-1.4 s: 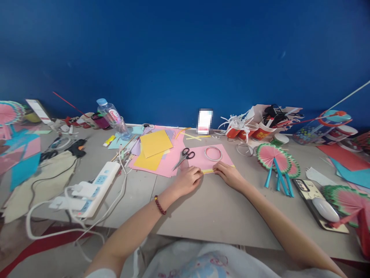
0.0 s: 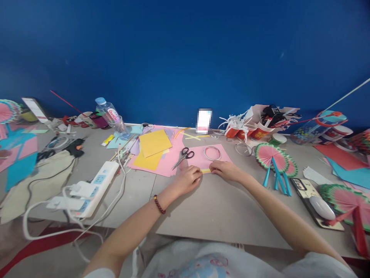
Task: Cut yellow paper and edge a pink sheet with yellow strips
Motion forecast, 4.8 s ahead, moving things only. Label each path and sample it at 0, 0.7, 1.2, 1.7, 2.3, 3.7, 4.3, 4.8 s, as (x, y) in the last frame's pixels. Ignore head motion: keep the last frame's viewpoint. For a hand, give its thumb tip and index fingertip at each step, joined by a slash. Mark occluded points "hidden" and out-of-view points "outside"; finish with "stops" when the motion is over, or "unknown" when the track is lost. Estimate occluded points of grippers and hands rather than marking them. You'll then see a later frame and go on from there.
yellow paper strip: (202, 137) (202, 137) (202, 137) (202, 137) (202, 137) (211, 159) (208, 170) (209, 170)
white tape backing strip: hidden (214, 165) (229, 154) (238, 121) (235, 122) hidden hidden hidden
right hand: (212, 171)/(212, 173) (216, 169)/(216, 172) (231, 149)/(229, 151) (238, 123)/(239, 124) (233, 123)/(234, 121) (213, 159)/(213, 160) (214, 170)/(219, 173) (215, 170)/(219, 172)

